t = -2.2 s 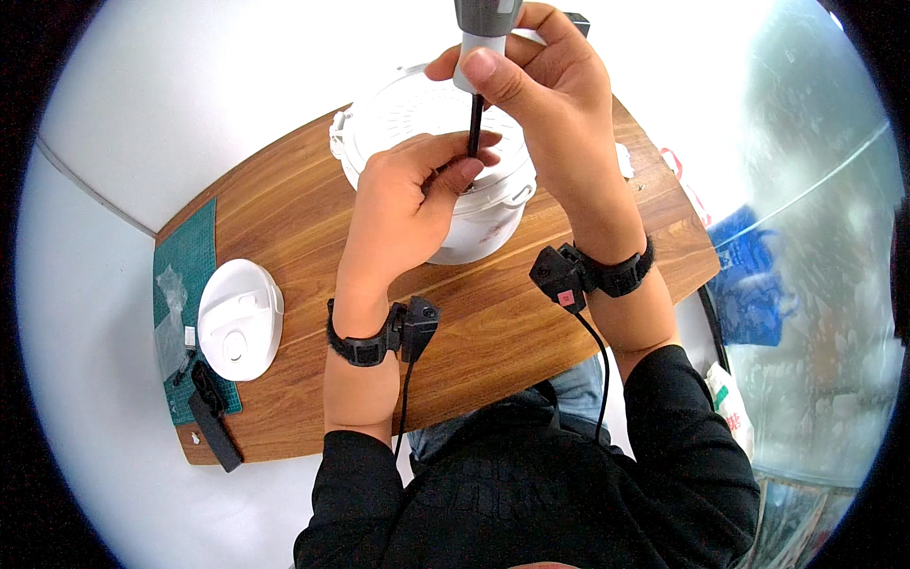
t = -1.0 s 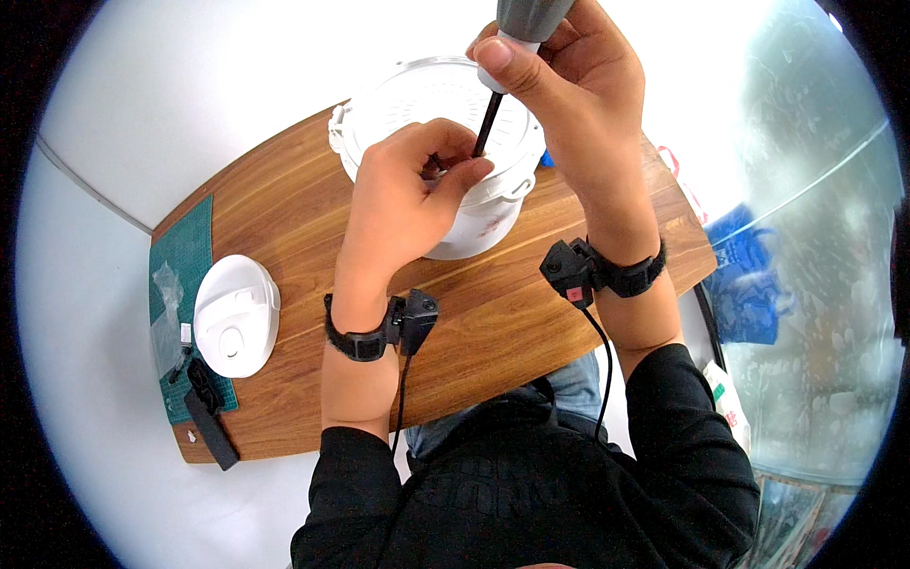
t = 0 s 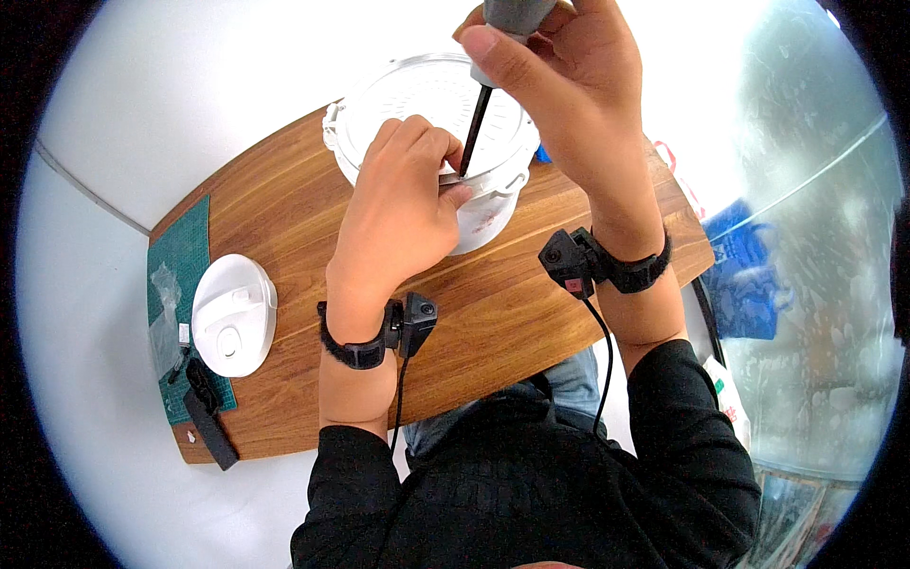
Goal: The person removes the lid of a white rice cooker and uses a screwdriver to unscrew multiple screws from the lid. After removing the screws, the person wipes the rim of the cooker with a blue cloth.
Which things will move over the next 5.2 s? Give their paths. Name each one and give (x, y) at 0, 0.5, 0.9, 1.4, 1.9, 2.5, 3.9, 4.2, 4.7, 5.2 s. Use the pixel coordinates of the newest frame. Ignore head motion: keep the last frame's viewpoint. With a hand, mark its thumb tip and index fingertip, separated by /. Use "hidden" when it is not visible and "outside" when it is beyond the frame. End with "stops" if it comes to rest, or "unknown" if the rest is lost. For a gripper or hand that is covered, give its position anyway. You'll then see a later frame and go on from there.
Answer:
gray-handled screwdriver: (492, 64) (492, 52) (511, 70) (502, 58) (475, 67) (486, 65) (485, 65) (497, 65) (528, 42) (685, 118)
small metal screw: (461, 179) (461, 179) hidden hidden hidden hidden hidden hidden hidden (547, 208)
left hand: (455, 188)/(451, 170) (456, 187)/(448, 173) (458, 185)/(448, 173) (458, 184)/(447, 174) (461, 182)/(449, 170) (464, 180)/(450, 173) (470, 178)/(443, 176) (473, 171)/(437, 175) (466, 137)/(424, 162) (536, 202)/(524, 192)
right hand: (456, 22)/outside (465, 34)/outside (495, 19)/outside (483, 19)/outside (433, 21)/outside (441, 2)/outside (443, 21)/outside (470, 16)/outside outside (711, 96)/(725, 46)

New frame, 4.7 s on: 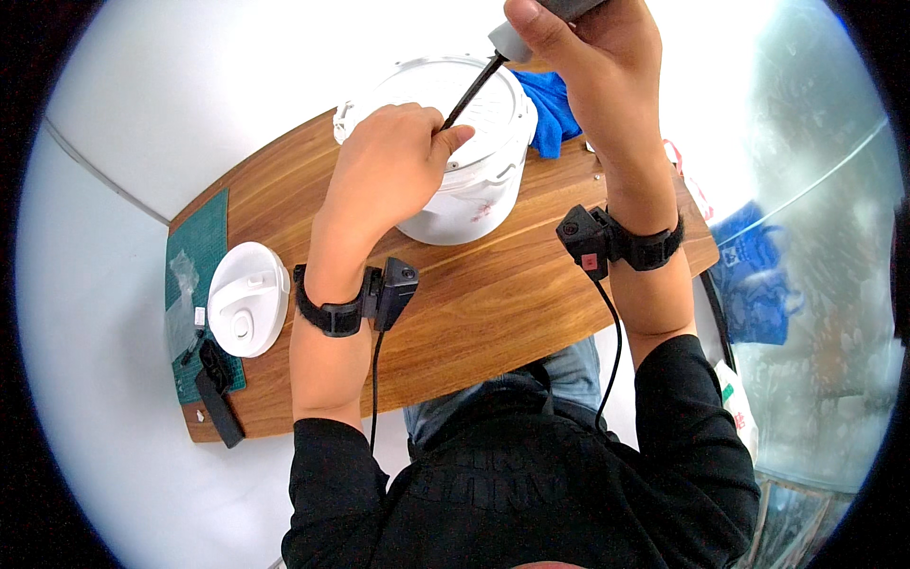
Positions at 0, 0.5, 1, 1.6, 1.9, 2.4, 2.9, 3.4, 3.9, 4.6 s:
gray-handled screwdriver: (512, 41) (672, 107) (724, 219) (726, 248) (719, 246) (715, 231) (571, 161) (563, 170) (567, 175) (572, 175)
small metal screw: hidden (539, 194) hidden hidden hidden (651, 258) hidden hidden hidden hidden
left hand: (465, 130)/(429, 153) (529, 188)/(518, 179) (629, 238)/(627, 232) (638, 251)/(637, 245) (635, 256)/(635, 250) (643, 259)/(638, 244) (521, 229)/(517, 218) (417, 184)/(409, 174) (382, 169)/(359, 131) (396, 181)/(372, 145)
right hand: outside (687, 81)/(705, 34) (734, 205)/(747, 189) (737, 236)/(749, 228) (726, 232)/(739, 225) (720, 214)/(736, 200) (556, 150)/(586, 121) (551, 158)/(592, 122) (561, 164)/(584, 129) (567, 140)/(582, 107)

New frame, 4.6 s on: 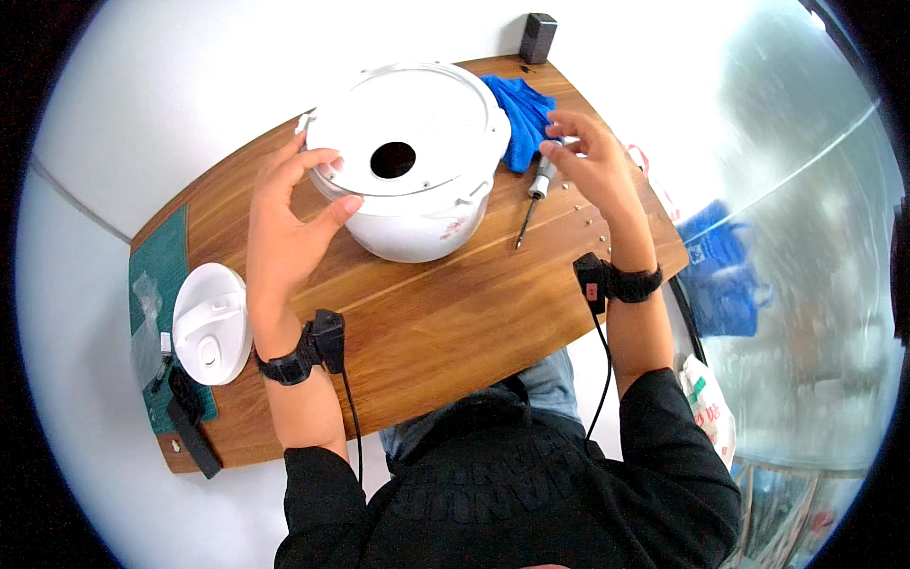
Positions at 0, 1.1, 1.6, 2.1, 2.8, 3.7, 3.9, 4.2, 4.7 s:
white rice cooker body: (412, 203) (412, 203) (412, 203) (412, 203) (412, 203) (403, 168) (391, 175) (369, 179) (341, 181)
round metal inner lid: (404, 129) (331, 109) (192, 254) (222, 255) (216, 257) (225, 248) stops
blue cloth: (522, 118) (522, 118) (522, 118) (522, 118) (522, 118) (522, 118) (522, 118) (505, 121) (469, 88)
left hand: (361, 200)/(335, 160) (278, 195)/(222, 135) (179, 280)/(146, 251) (230, 292)/(212, 270) (230, 304)/(208, 277) (431, 226)/(393, 206) (399, 235)/(363, 229) (336, 239)/(311, 230) (276, 223)/(268, 211)
right hand: (538, 151)/(554, 116) (437, 152)/(449, 72) (254, 241)/(255, 227) (260, 255)/(264, 250) (271, 304)/(255, 267) (536, 110)/(542, 83) (508, 100)/(519, 72) (469, 124)/(486, 85) (457, 68)/(470, 46)

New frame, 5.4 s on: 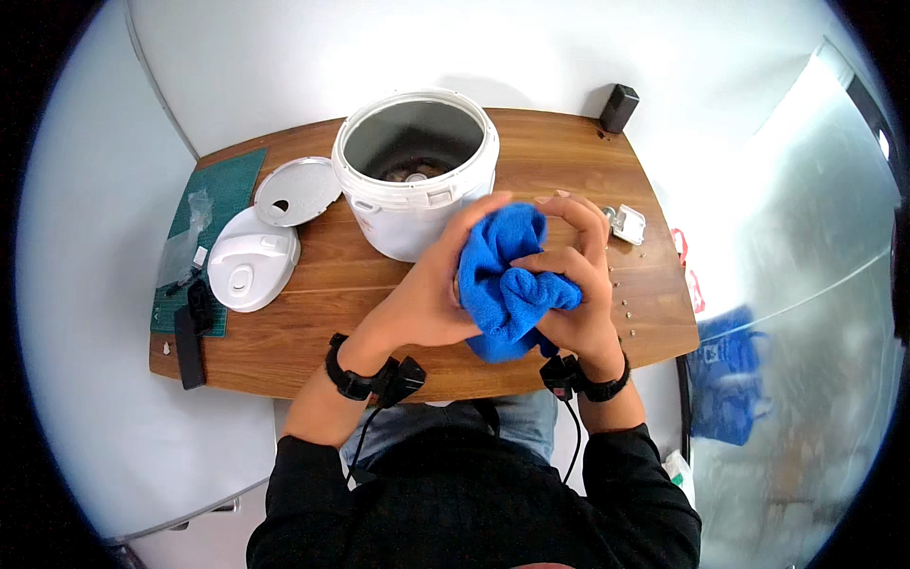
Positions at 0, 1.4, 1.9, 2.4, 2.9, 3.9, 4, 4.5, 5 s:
blue cloth: (509, 280) (432, 322) (418, 347) (395, 325) (384, 327) (377, 347) (361, 339) (391, 319) (416, 298)
left hand: (515, 322)/(507, 202) (400, 311)/(405, 278) (382, 350)/(384, 344) (326, 333)/(328, 326) (316, 343)/(336, 325) (320, 365)/(365, 352) (293, 346)/(337, 323) (346, 312)/(350, 305) (422, 342)/(430, 306)
right hand: (509, 294)/(515, 264) (483, 323)/(455, 264) (464, 351)/(436, 312) (467, 287)/(447, 247) (450, 334)/(457, 310) (390, 320)/(361, 291) (415, 308)/(397, 286) (420, 284)/(438, 274) (419, 334)/(426, 215)

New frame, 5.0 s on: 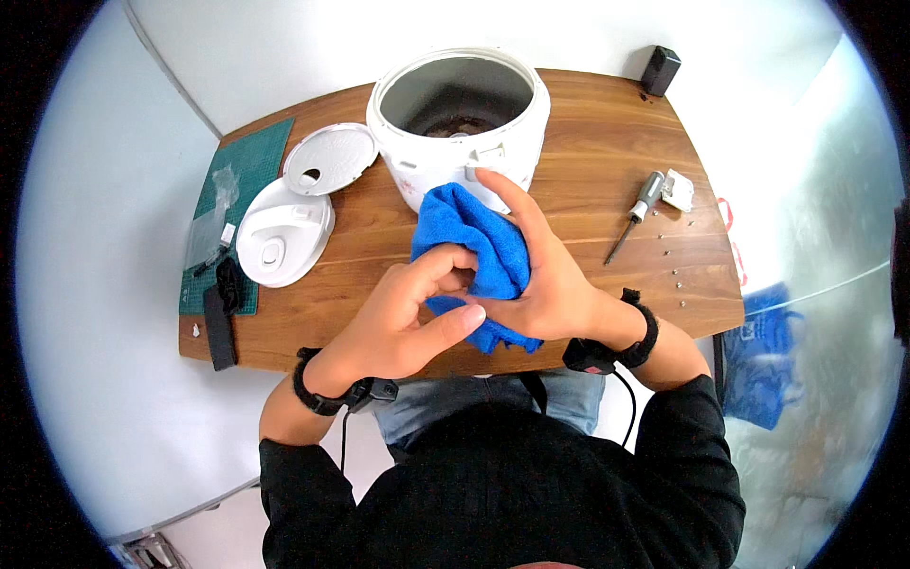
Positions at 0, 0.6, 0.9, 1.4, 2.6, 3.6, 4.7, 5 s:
blue cloth: (476, 260) (568, 114) (523, 152) (531, 152) (534, 159) (533, 154) (526, 169) (559, 163)
left hand: (479, 311)/(486, 271) (506, 182)/(494, 135) (480, 186)/(472, 156) (477, 191)/(468, 161) (489, 180)/(468, 162) (490, 176)/(465, 160) (484, 178)/(468, 158) (491, 179)/(465, 162)
right hand: (473, 302)/(482, 170) (581, 139)/(568, 80) (529, 188)/(491, 136) (532, 184)/(509, 117) (535, 189)/(502, 138) (535, 181)/(502, 135) (525, 194)/(494, 148) (563, 182)/(536, 126)

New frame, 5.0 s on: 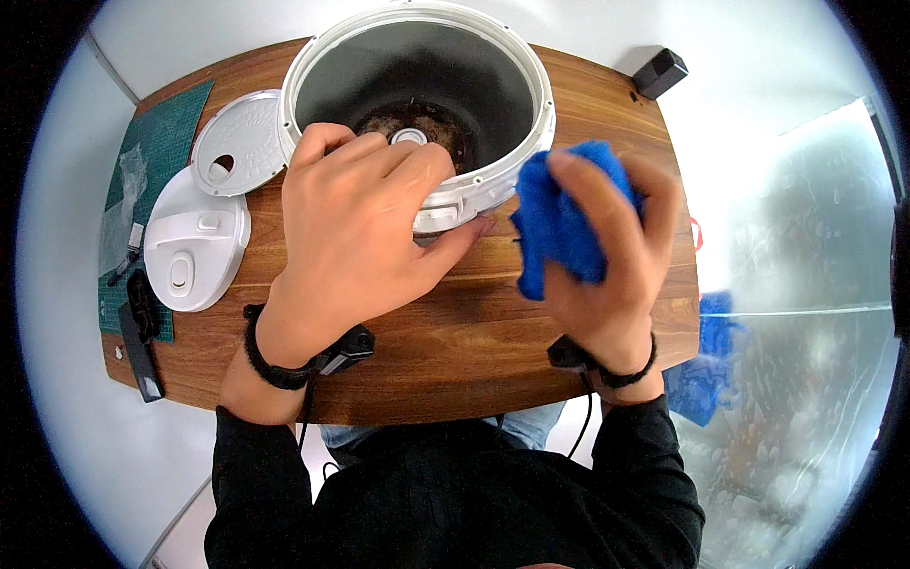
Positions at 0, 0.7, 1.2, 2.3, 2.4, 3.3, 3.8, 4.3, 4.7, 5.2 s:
blue cloth: (566, 218) (529, 216) (527, 217) (557, 231) (540, 245) (499, 253) (557, 220) (553, 206) stops
left hand: (462, 217)/(429, 196) (438, 216)/(428, 194) (438, 214)/(430, 194) (458, 219)/(426, 191) (459, 218)/(428, 191) (443, 210)/(434, 185) (452, 218)/(425, 193) (453, 215)/(451, 175) (451, 210)/(450, 178) (446, 211)/(447, 176)
right hand: (559, 233)/(550, 165) (528, 252)/(487, 204) (525, 255)/(489, 201) (560, 251)/(531, 181) (544, 270)/(505, 203) (504, 284)/(466, 213) (559, 239)/(526, 181) (551, 231)/(529, 182) (555, 225)/(526, 180) (545, 228)/(528, 173)

